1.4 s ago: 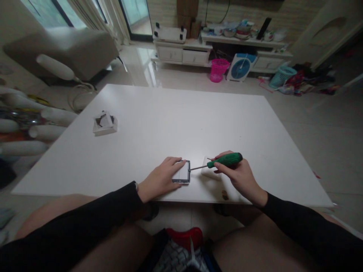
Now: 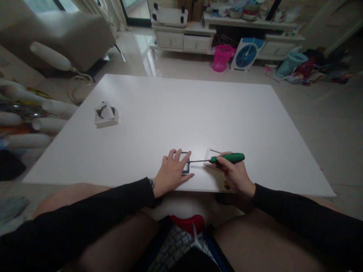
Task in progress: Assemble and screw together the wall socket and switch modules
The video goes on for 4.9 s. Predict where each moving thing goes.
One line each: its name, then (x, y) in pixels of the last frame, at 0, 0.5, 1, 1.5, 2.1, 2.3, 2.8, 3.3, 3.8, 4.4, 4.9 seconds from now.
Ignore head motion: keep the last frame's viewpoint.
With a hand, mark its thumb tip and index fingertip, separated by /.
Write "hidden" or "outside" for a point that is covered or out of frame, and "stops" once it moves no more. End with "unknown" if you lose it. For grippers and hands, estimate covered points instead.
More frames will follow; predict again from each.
green-handled screwdriver: (218, 159) (219, 160) (215, 160) (213, 160) (208, 160) (217, 154) (220, 154) (218, 159) (218, 165) stops
left hand: (192, 174)/(190, 153) (192, 173)/(189, 154) (190, 168)/(187, 154) stops
right hand: (216, 156)/(219, 157) (214, 156)/(219, 158) (215, 156)/(217, 158) (214, 156)/(216, 157) (210, 154)/(212, 156) (216, 148)/(219, 151) (215, 151)/(222, 150) (218, 159)/(217, 152) (224, 168)/(221, 168) (220, 168)/(221, 167) (219, 165)/(220, 165)

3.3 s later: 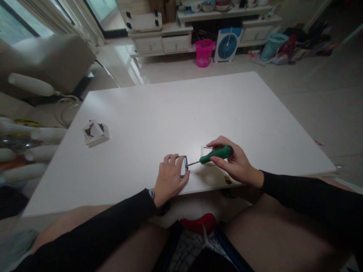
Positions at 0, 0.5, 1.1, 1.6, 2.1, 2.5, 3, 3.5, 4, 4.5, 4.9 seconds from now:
green-handled screwdriver: (210, 157) (212, 162) (213, 163) (212, 161) (208, 157) (210, 154) (210, 159) (212, 157) (211, 147) (212, 148) (214, 143)
left hand: (188, 170)/(184, 157) (187, 170)/(183, 158) (186, 170)/(182, 157) (186, 169)/(182, 157) (186, 169)/(182, 158) (186, 169)/(182, 157) (186, 169)/(182, 158) (186, 170)/(183, 159) (164, 145)/(158, 139) (165, 151)/(161, 138) (161, 150)/(162, 137)
right hand: (209, 157)/(208, 150) (219, 164)/(216, 165) (217, 164)/(218, 163) (215, 162)/(217, 161) (215, 158)/(212, 161) (213, 156)/(213, 154) (214, 160)/(215, 158) (214, 157)/(215, 157) (214, 147)/(216, 147) (214, 147)/(217, 147) (216, 144)/(220, 143)

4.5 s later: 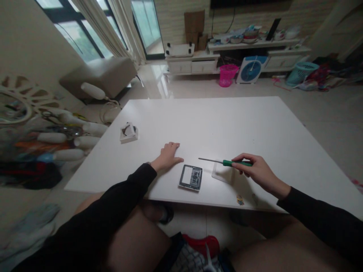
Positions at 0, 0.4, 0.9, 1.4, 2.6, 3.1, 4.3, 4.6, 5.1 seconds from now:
green-handled screwdriver: (227, 163) (230, 159) (229, 165) (229, 166) (231, 164) (232, 162) (231, 172) (227, 169) (223, 168)
square dark switch module: (191, 178) (191, 178) (193, 174) (194, 172) (196, 176) (199, 175) (197, 172) (197, 172) (193, 171)
white rocker cover: (187, 176) (187, 176) (188, 174) (195, 175) (198, 178) (200, 178) (200, 172) (200, 172) (196, 172)
left hand: (181, 159)/(179, 146) (178, 157)/(181, 145) (191, 186)/(194, 168) (191, 173)/(194, 160) (191, 159)/(191, 162) (196, 188)/(207, 175) (202, 186)/(203, 168) (202, 185)/(203, 165) (202, 182)/(199, 164)
right hand: (230, 163)/(232, 164) (233, 160)/(236, 160) (235, 168)/(234, 166) (235, 168)/(234, 167) (236, 167)/(235, 165) (238, 165)/(237, 164) (237, 175)/(235, 176) (232, 172)/(232, 173) (226, 168)/(229, 168)

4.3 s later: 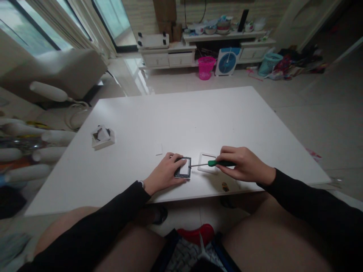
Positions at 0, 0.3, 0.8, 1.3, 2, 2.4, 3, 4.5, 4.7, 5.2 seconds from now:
green-handled screwdriver: (213, 163) (209, 160) (207, 160) (210, 164) (210, 154) (211, 154) (212, 153) (216, 141) (215, 144) (215, 145)
white rocker cover: (185, 168) (185, 168) (181, 169) (182, 168) (163, 147) (152, 147) hidden (150, 151) stops
left hand: (188, 181)/(188, 164) (189, 180)/(188, 160) (188, 177)/(184, 160) (188, 175)/(185, 159) (170, 152)/(165, 142) (157, 154)/(154, 142) (158, 157)/(156, 144) (165, 172)/(181, 160) (171, 174)/(181, 156) (171, 172)/(180, 159)
right hand: (218, 165)/(217, 166) (213, 163)/(214, 164) (208, 160)/(211, 160) (211, 164)/(215, 164) (212, 153)/(217, 154) (214, 152)/(218, 153) (215, 151)/(219, 152) (219, 146)/(221, 142) (219, 148)/(221, 145) (220, 151)/(219, 146)

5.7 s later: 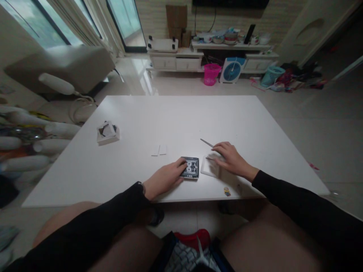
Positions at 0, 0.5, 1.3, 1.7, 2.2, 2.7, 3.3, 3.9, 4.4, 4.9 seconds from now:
green-handled screwdriver: (217, 149) (217, 149) (217, 149) (217, 147) (227, 149) (219, 155) (212, 157) (203, 159) stops
right hand: (214, 159)/(210, 154) (207, 183)/(195, 174) (220, 154)/(215, 146) (224, 153)/(223, 147) (230, 147)/(239, 130) (221, 160)/(230, 143) (211, 157)/(214, 152) (210, 157)/(204, 154) (203, 157)/(204, 156) (202, 155)/(204, 152)

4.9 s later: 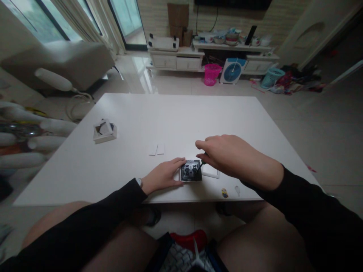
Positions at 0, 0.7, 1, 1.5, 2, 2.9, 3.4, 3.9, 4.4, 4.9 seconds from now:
right hand: (200, 156)/(202, 153) (200, 158)/(198, 158) (207, 162)/(198, 165) (203, 162)/(197, 161) (203, 158)/(199, 156) (204, 154)/(200, 154) (204, 154)/(200, 154) (203, 156)/(198, 154) (206, 159)/(197, 158) (203, 161)/(198, 159)

